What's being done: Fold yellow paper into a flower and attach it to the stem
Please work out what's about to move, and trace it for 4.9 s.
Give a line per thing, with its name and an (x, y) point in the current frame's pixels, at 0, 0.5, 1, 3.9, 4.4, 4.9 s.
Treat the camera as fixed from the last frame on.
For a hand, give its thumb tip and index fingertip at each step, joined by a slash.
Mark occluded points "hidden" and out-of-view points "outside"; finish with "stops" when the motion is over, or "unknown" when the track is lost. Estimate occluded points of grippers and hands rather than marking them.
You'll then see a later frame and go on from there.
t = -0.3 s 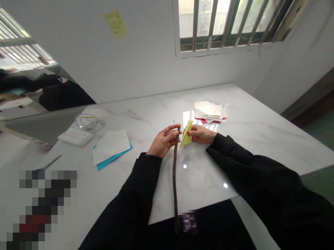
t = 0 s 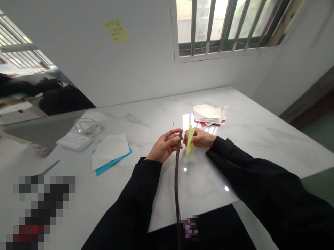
yellow folded paper flower: (190, 141) (188, 138) (186, 140) (167, 128) stops
brown stick stem: (176, 187) (177, 188) (178, 189) (174, 177) stops
left hand: (180, 138)/(183, 131) (183, 140)/(184, 134) (183, 141)/(184, 135) (162, 128)/(167, 126) stops
right hand: (190, 141)/(188, 139) (187, 139)/(187, 136) (186, 139)/(184, 136) (191, 221)/(188, 222) (196, 206)/(190, 202) (194, 220)/(193, 221)

